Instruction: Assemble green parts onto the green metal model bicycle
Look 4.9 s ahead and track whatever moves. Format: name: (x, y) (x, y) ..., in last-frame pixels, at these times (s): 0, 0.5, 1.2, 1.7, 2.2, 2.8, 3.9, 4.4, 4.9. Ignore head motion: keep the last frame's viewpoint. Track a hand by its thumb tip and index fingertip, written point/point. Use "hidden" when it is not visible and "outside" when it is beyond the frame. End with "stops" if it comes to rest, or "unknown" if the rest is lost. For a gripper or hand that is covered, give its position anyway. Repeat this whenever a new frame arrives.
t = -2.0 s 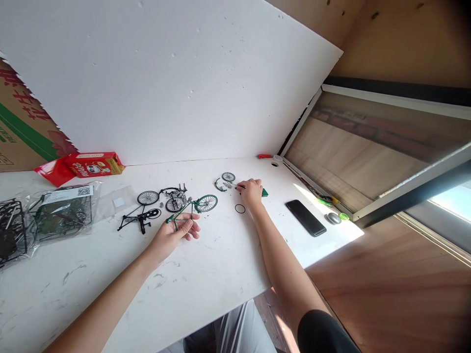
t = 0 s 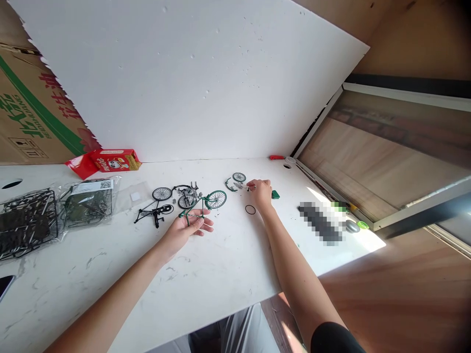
green model bicycle frame with wheel: (202, 205) (200, 202) (192, 197) (189, 194) (186, 199) stops
black rubber chain loop: (250, 209) (250, 209) (250, 209) (250, 209) (250, 209) (248, 210) (204, 212) (198, 209) (200, 210)
left hand: (206, 217)/(208, 214) (205, 221)/(209, 208) (189, 202)/(201, 199) (190, 202)/(195, 194) (196, 207)/(194, 202) (201, 213)/(197, 206) (196, 213)/(192, 204) stops
right hand: (254, 188)/(247, 186) (252, 189)/(245, 188) (208, 196)/(215, 208) (195, 208)/(200, 213) (212, 200)/(216, 206) (252, 209)/(254, 210) (204, 207)/(201, 207) (196, 209)/(199, 206) (197, 207)/(200, 205)

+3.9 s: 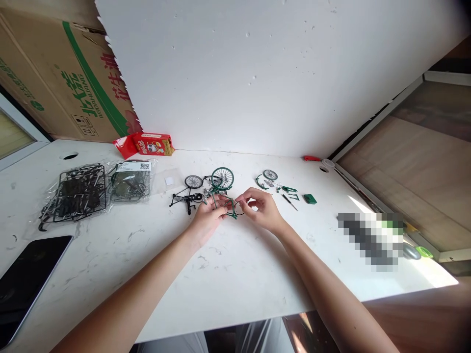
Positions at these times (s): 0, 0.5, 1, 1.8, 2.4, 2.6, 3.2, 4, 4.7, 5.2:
black rubber chain loop: (239, 208) (234, 204) (234, 206) (227, 205) (232, 205) (233, 207) (233, 210) (233, 207) stops
left hand: (231, 207)/(225, 197) (232, 205)/(225, 198) (232, 204)/(226, 199) (231, 203)/(227, 200) (230, 203)/(226, 199) (230, 204)/(227, 199) (236, 208)/(230, 199) (235, 201)/(230, 201) (240, 207)/(230, 201) (243, 213)/(233, 201)
right hand: (239, 202)/(236, 202) (233, 203)/(233, 200) (233, 201)/(234, 199) (229, 205)/(234, 206) (235, 200)/(236, 194) (236, 199)/(236, 195) (234, 200)/(236, 199) (248, 189)/(247, 192) (287, 191)/(283, 191) (286, 190)/(283, 193)

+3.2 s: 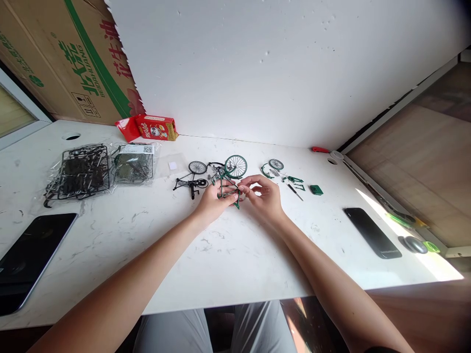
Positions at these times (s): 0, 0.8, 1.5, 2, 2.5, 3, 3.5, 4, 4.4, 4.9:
small model crank and sprocket: hidden hidden hidden hidden hidden hidden (250, 187) (239, 188) stops
left hand: (241, 194)/(235, 185) (241, 187)/(235, 187) (246, 192)/(235, 187) (248, 198)/(238, 187) (253, 210)/(242, 190) (252, 205)/(243, 191) (244, 195)/(235, 185) (241, 192)/(234, 184) stops
right hand: (240, 185)/(242, 185) (255, 175)/(253, 178) (294, 181)/(289, 181) (292, 180)/(289, 183) (291, 179)/(290, 184) (292, 176)/(290, 179) (249, 184)/(248, 191) (241, 187)/(240, 195) stops

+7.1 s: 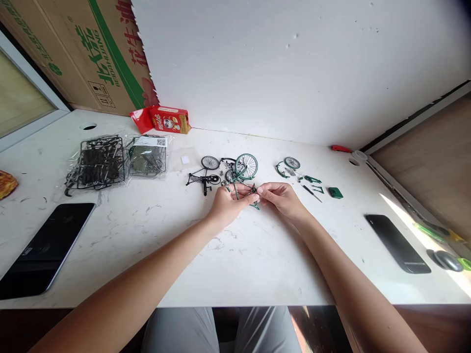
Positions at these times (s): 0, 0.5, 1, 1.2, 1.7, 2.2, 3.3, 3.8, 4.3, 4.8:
green model bicycle frame with wheel: (244, 178) (243, 179) (246, 179) (248, 179) (247, 179) (246, 180) (245, 179) (243, 177) (237, 174) (235, 171)
black rubber chain loop: (249, 191) (250, 190) (252, 192) (253, 192) (252, 191) (252, 191) (249, 191) (246, 189) (241, 186) (239, 182)
small black screwdriver: (312, 193) (312, 193) (306, 185) (296, 175) (284, 185) (281, 188) (273, 191) (265, 192) (258, 189) (258, 188)
small model crank and sprocket: (254, 188) (254, 188) (257, 189) (258, 189) (256, 189) (255, 190) (252, 188) (250, 188) (244, 186) (242, 182)
left hand: (261, 196)/(253, 190) (262, 193)/(253, 190) (262, 195)/(255, 191) (262, 197)/(256, 192) (260, 196)/(255, 191) (260, 196)/(254, 190) (260, 194)/(252, 189) (255, 193)/(250, 187) (250, 189)/(246, 184) (249, 186)/(243, 181)
right hand: (257, 190)/(257, 198) (310, 175)/(304, 176) (302, 181)/(297, 183) (284, 174)/(279, 166) (285, 177)/(278, 177) (285, 179)/(277, 179) (269, 191)/(261, 189) (265, 188)/(276, 202) (263, 189)/(265, 196) (262, 191)/(264, 200)

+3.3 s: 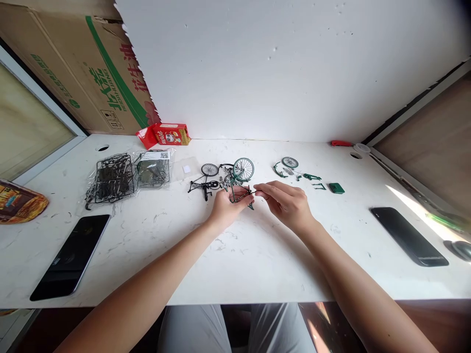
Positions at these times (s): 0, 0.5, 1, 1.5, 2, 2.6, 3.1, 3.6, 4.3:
green model bicycle frame with wheel: (241, 182) (240, 181) (234, 178) (232, 176) stops
black rubber chain loop: (246, 193) (243, 191) (238, 189) (237, 186) (240, 183) (242, 181) (241, 180) (237, 182) (237, 182)
small black screwdriver: (259, 191) (252, 193) (245, 190) (246, 190) (255, 176) (263, 177) (260, 171) (250, 183) (246, 187)
small model crank and sprocket: (249, 190) (247, 190) (241, 189) (239, 186) (243, 183) (244, 183) (243, 182) (239, 182) (238, 181)
left hand: (256, 195)/(249, 191) (252, 195)/(248, 190) (247, 191)/(243, 187) (245, 189)/(240, 184) (248, 188)/(243, 182) (250, 188)/(243, 182) (248, 188)/(243, 182) (246, 186)/(240, 182) (242, 186)/(238, 182)
right hand: (263, 192)/(254, 191) (259, 189)/(271, 201) (258, 191)/(261, 197) (257, 192)/(260, 201) (269, 180)/(264, 191) (268, 180)/(264, 194) (267, 180)/(262, 177) (265, 186)/(261, 186) (259, 193)/(254, 189)

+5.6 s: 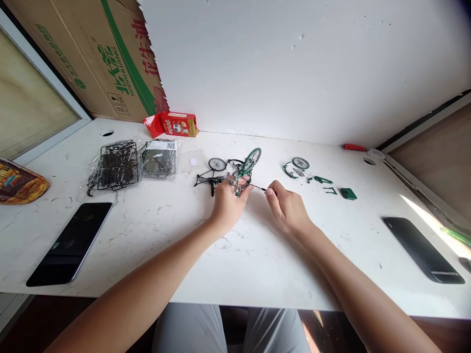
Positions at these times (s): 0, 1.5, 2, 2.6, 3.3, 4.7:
green model bicycle frame with wheel: (244, 174) (246, 173) (248, 174) (238, 174) (254, 180) (253, 184)
black rubber chain loop: (248, 182) (256, 186) (257, 186) (254, 181) (263, 190) (263, 199)
small black screwdriver: (262, 189) (260, 189) (261, 189) (282, 191) (271, 206) hidden
left hand: (253, 186)/(251, 181) (251, 187)/(252, 180) (251, 188)/(250, 183) (254, 183)/(247, 179) (265, 191)/(260, 188) (262, 189)/(258, 195)
right hand: (267, 190)/(271, 200) (262, 190)/(267, 203) (264, 188)/(267, 207) (278, 189)/(281, 200) (269, 189)/(261, 191) (296, 178)/(287, 176)

